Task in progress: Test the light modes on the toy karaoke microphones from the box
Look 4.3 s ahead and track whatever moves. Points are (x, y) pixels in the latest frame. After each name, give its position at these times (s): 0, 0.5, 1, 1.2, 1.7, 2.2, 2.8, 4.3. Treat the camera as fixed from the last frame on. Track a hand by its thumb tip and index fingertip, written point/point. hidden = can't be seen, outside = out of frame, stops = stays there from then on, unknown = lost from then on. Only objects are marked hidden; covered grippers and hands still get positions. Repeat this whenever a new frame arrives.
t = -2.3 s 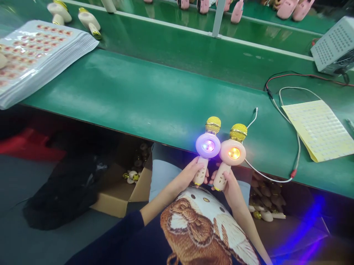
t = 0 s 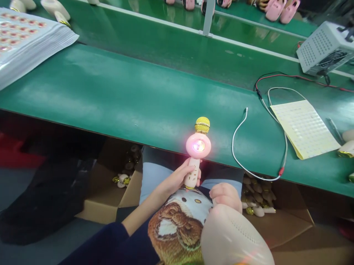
cream toy microphone with gold head: (235, 237) (233, 188) (225, 232) (230, 240) (231, 243) (226, 185) (223, 152) (222, 157)
left hand: (196, 166)/(201, 161) (196, 167)/(201, 162) (196, 167)/(200, 162) (195, 166)/(201, 162) (196, 166)/(201, 162) (196, 164)/(202, 162) (199, 165)/(201, 165) (197, 182)/(203, 165)
right hand: (213, 208)/(212, 207) (217, 204)/(205, 197) (214, 211)/(207, 208) (216, 215)/(209, 212) (219, 216)/(211, 211) unknown

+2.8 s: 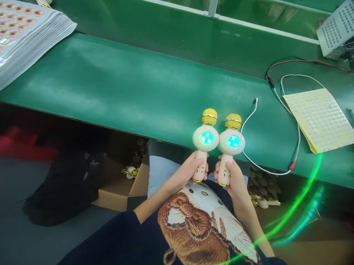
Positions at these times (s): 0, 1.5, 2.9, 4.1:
cream toy microphone with gold head: (205, 141) (206, 142) (204, 143) (209, 123)
cream toy microphone with gold head: (231, 145) (231, 150) (231, 150) (231, 135)
white charging cable: (266, 172) (266, 172) (266, 172) (258, 173)
left hand: (205, 158)/(207, 158) (205, 175)/(209, 159) (203, 157)/(203, 160) (209, 134)/(212, 136)
right hand: (225, 161)/(220, 159) (220, 179)/(219, 160) (226, 167)/(220, 164) (268, 96)/(262, 103)

